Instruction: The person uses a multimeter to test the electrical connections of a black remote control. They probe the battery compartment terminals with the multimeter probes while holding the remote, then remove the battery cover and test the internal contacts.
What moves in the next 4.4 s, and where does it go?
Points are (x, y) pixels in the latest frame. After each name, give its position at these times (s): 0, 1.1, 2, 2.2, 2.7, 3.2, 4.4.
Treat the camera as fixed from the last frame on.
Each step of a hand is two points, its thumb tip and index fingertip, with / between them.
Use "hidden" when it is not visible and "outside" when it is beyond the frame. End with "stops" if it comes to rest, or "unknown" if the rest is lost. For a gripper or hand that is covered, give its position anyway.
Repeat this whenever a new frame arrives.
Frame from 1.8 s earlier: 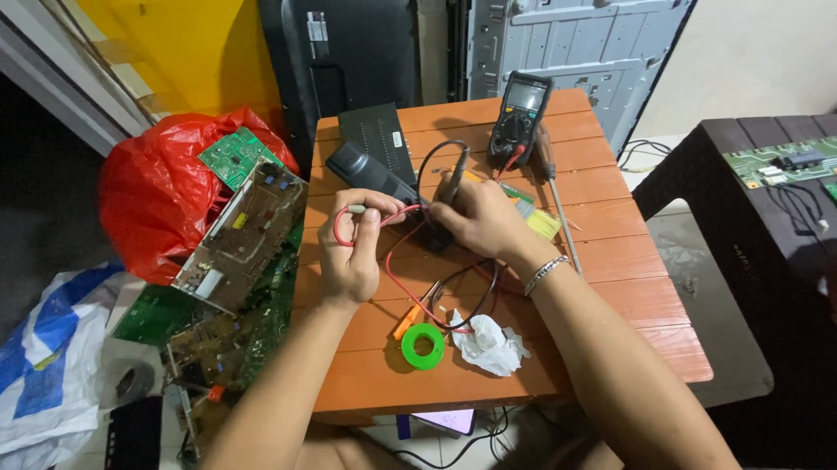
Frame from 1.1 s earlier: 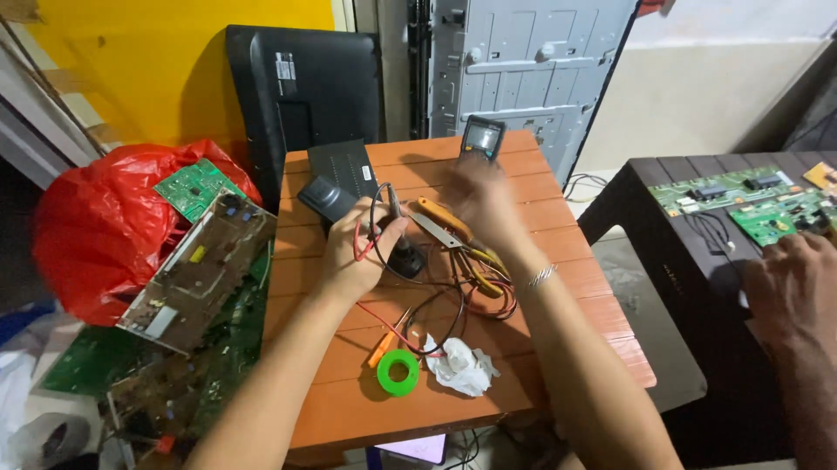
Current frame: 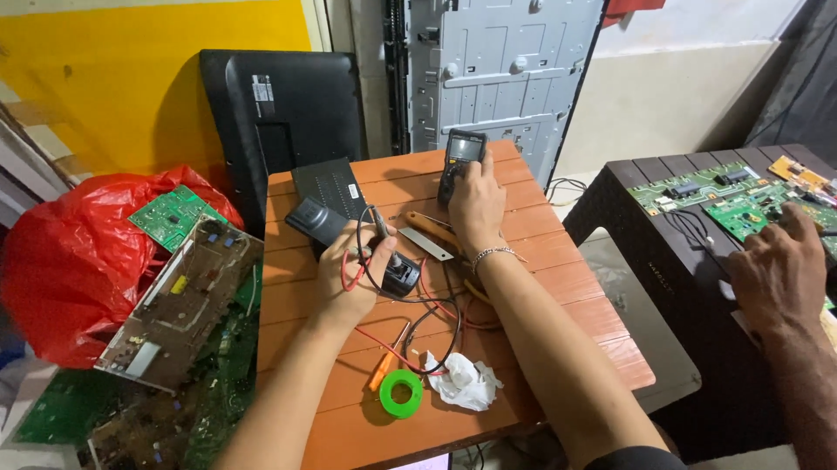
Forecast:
black-lead multimeter probe: (381, 228) (379, 229) (387, 221) (387, 220) (387, 222) (388, 219) (389, 210)
left hand: (396, 238)/(395, 233) (392, 237)/(392, 234) (395, 229)/(394, 228) (393, 229)/(392, 228) (396, 226)/(394, 225) (400, 227)/(400, 226) (382, 268)/(383, 253)
right hand: (460, 180)/(468, 173) (456, 172)/(470, 171) (387, 231)/(383, 211) (386, 231)/(380, 207) (387, 229)/(383, 211) (390, 226)/(386, 211) (396, 235)/(400, 225)

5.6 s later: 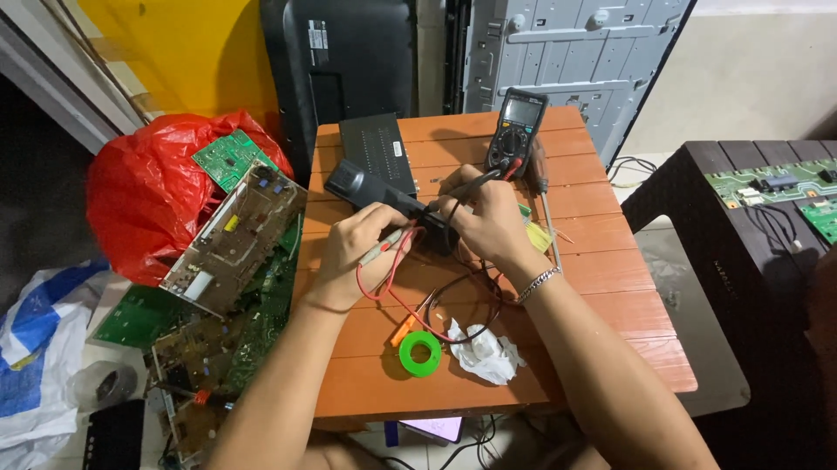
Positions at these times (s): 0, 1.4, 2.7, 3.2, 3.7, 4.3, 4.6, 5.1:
black remote control: (388, 201) (388, 201) (388, 201) (388, 201) (417, 227) (367, 157) (343, 181) (363, 188)
red-lead multimeter probe: (385, 245) (380, 251) (403, 256) (351, 241) (368, 297) stops
black-lead multimeter probe: (462, 191) (466, 186) (467, 181) (470, 176) (468, 189) (440, 234) (427, 254) (427, 254)
orange-handled utility knife: hidden hidden hidden hidden hidden (474, 184) (463, 185) (456, 184)
left hand: (411, 229)/(405, 228) (407, 238)/(407, 238) (430, 242)/(424, 241) (396, 249)/(388, 245) (378, 212)/(357, 236) (327, 118)/(313, 123) (278, 133)/(329, 144) (348, 126)/(363, 150)
right hand: (441, 201)/(441, 194) (437, 200)/(439, 194) (438, 195)/(440, 192) (450, 185)/(445, 189) (446, 193)/(440, 196) (448, 204)/(455, 204) (454, 206)/(463, 198) (440, 188)/(440, 177)

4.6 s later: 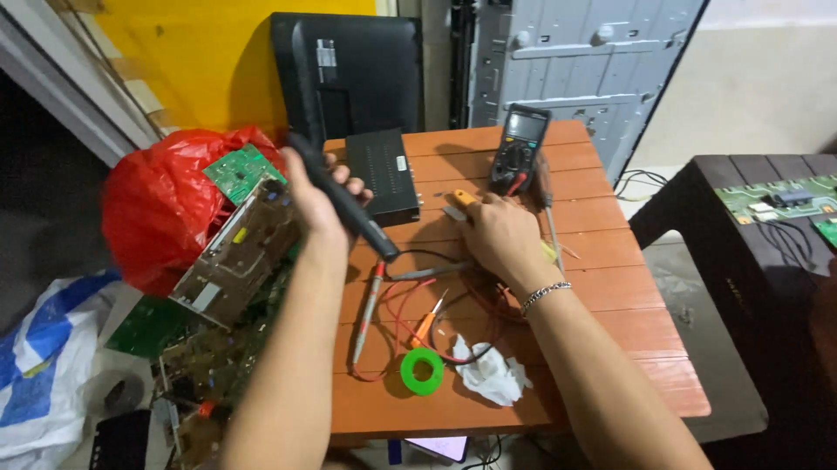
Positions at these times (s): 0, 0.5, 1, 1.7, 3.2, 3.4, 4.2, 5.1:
black remote control: (343, 198) (372, 205) (381, 215) (384, 202) (415, 233) (411, 232) (380, 192) (387, 192)
orange-handled utility knife: (466, 201) (457, 201) (448, 217) (423, 217) hidden hidden (433, 217) (451, 193)
left hand: (283, 150)/(333, 160) (351, 143)/(366, 166) (376, 151)/(382, 173) (350, 151)/(380, 156) (376, 211)/(371, 207) (372, 207)/(371, 207) (368, 155)/(373, 156) (374, 149)/(385, 158)
right hand: (457, 221)/(466, 214) (441, 204)/(441, 194) (433, 220)/(430, 217) (436, 214)/(431, 213) (432, 209)/(455, 226) (443, 213)/(463, 223) (429, 216)/(435, 214) (448, 196)/(453, 190)

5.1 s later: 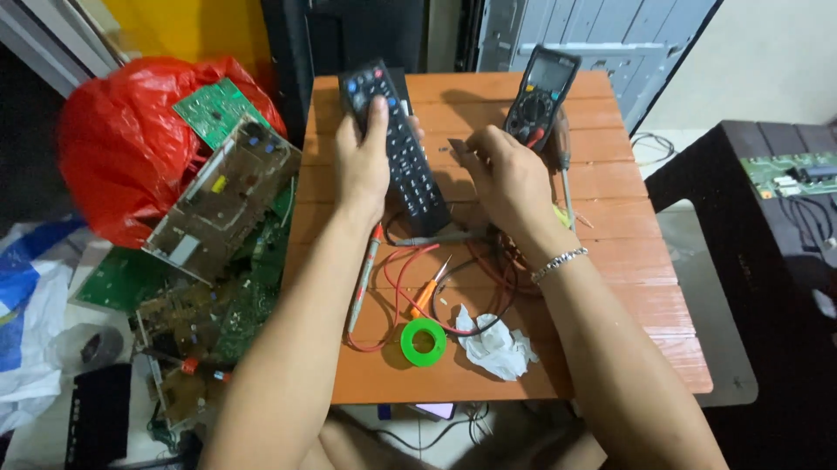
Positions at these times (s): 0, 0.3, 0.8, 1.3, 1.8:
black remote control: (396, 150) (371, 153) (379, 149) (383, 156) (385, 158)
orange-handled utility knife: (464, 153) (468, 151) (435, 183) (427, 181) (432, 166)
left hand: (380, 97)/(391, 108) (354, 85)/(359, 107) (345, 91)/(375, 91) (357, 97)/(381, 100) (358, 97)/(379, 105)
right hand: (460, 157)/(467, 150) (462, 156)/(467, 144) (433, 182)/(431, 180) (422, 195)/(436, 195) (436, 170)/(442, 183)

